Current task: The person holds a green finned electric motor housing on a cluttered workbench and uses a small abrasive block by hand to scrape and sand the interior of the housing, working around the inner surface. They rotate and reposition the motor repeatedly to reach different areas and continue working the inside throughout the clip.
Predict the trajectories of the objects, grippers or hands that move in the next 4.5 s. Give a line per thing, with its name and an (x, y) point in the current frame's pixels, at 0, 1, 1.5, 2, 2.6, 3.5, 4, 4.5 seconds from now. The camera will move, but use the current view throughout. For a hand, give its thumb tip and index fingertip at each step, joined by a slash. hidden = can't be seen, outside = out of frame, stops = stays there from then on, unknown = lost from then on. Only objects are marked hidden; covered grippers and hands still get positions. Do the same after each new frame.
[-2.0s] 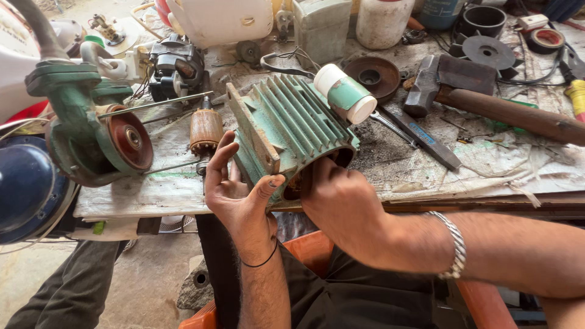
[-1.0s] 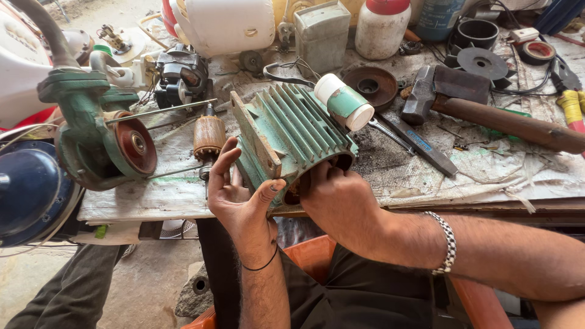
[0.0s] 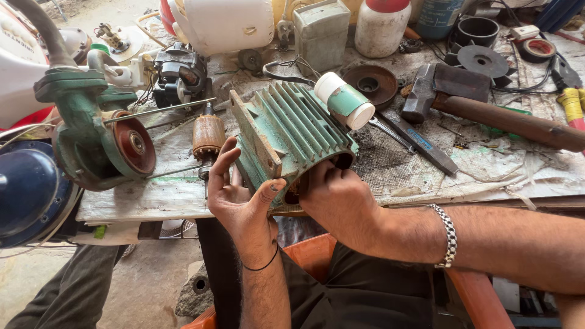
green finned motor housing: (292, 141) (291, 143) (292, 142) (294, 141) (293, 141) (293, 141) (288, 136) (313, 121)
folded brown abrasive piece: hidden (316, 177) (317, 176) (318, 175) (317, 175) (406, 138) (309, 91) hidden
left hand: (281, 181)/(240, 150) (279, 180)/(238, 149) (281, 178)/(239, 148) (283, 179)/(240, 148) (282, 180)/(239, 148) (277, 184)/(237, 146) (255, 176)/(226, 142) (257, 115)/(217, 75)
right hand: (326, 200)/(329, 194) (336, 205)/(339, 199) (332, 204)/(345, 210) (333, 201)/(342, 206) (333, 205)/(339, 210) (409, 167)/(415, 145) (311, 158)/(324, 95) (332, 134)/(356, 103)

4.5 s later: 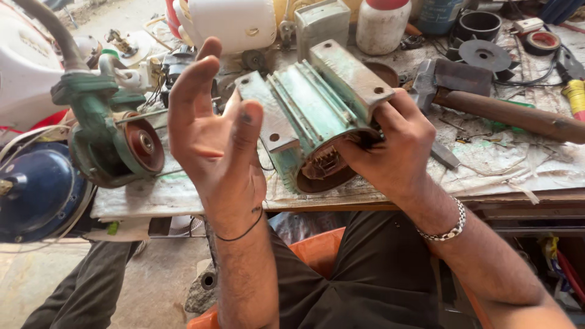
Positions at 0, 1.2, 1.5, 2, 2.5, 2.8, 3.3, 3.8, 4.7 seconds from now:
folded brown abrasive piece: hidden (433, 140) (437, 160) (444, 190) (406, 193) (365, 190) (342, 171) (341, 169) hidden
left hand: (260, 114)/(221, 76) (297, 123)/(273, 85) (305, 133)/(279, 96) (308, 134)/(278, 95) (308, 145)/(275, 101) (312, 151)/(279, 106) (323, 151)/(284, 105) (320, 155)/(284, 106) (313, 157)/(277, 105)
right hand: (335, 131)/(357, 101) (432, 166)/(452, 139) (438, 184)/(453, 157) (442, 217)/(450, 182) (406, 216)/(416, 186) (373, 218)/(375, 188) (341, 190)/(342, 177) (333, 186)/(333, 170) (317, 183)/(319, 181)

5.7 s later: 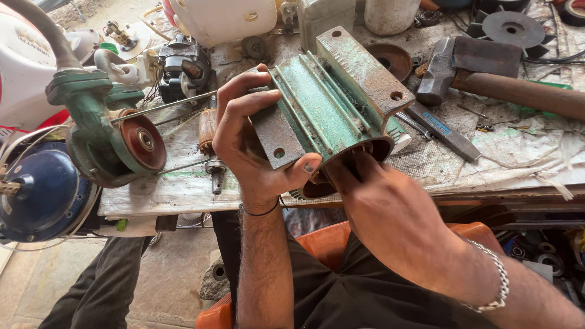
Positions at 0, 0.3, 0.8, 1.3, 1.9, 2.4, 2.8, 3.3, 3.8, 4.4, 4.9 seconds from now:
folded brown abrasive piece: (346, 164) (345, 168) (339, 172) (342, 171) (339, 171) (349, 174) (357, 176) (390, 174) (400, 181) (421, 198) (400, 204)
right hand: (352, 190)/(336, 162) (358, 197)/(342, 156) (352, 192)/(338, 167) (358, 204)/(349, 174) (358, 194)/(337, 167) (347, 183)/(322, 168) (369, 203)/(341, 157) (414, 177)/(400, 161) (427, 179)/(416, 165) (448, 209)/(409, 136) (415, 223)/(390, 185)

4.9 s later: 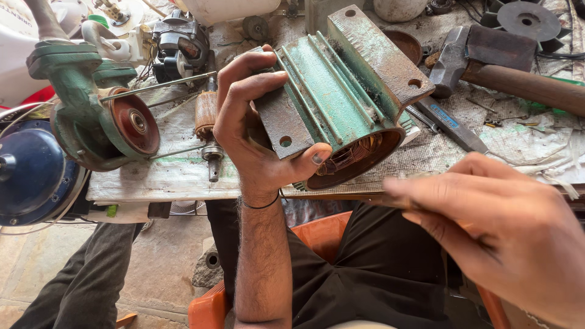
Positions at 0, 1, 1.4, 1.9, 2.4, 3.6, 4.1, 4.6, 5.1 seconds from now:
folded brown abrasive piece: (402, 198) (394, 159) (366, 171) (362, 150) (362, 151) (355, 154) (361, 146) (360, 149) hidden
left hand: (327, 145)/(285, 79) (330, 145)/(288, 82) (328, 143)/(287, 83) (331, 142)/(290, 82) (335, 139)/(292, 81) stops
right hand: (416, 217)/(393, 178) (400, 189)/(400, 156) (378, 207)/(376, 173) (351, 179)/(347, 149) (355, 180)/(348, 154) (362, 178)/(356, 148) (367, 181)/(358, 160) (371, 180)/(360, 154) (359, 172)/(358, 170)

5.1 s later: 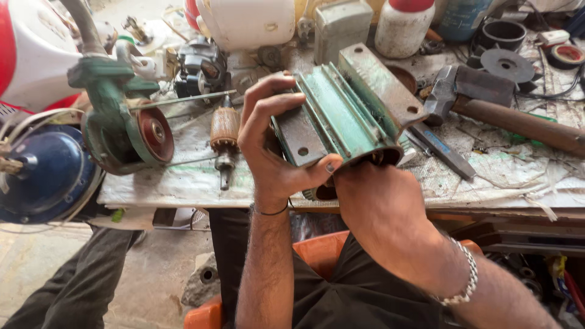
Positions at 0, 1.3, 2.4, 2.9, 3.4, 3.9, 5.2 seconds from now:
left hand: (341, 156)/(304, 103) (341, 156)/(303, 104) (337, 159)/(299, 105) (335, 160)/(299, 105) stops
right hand: (358, 191)/(357, 189) (362, 193)/(355, 163) (353, 193)/(353, 168) (351, 193)/(353, 168) (351, 195)/(351, 169) stops

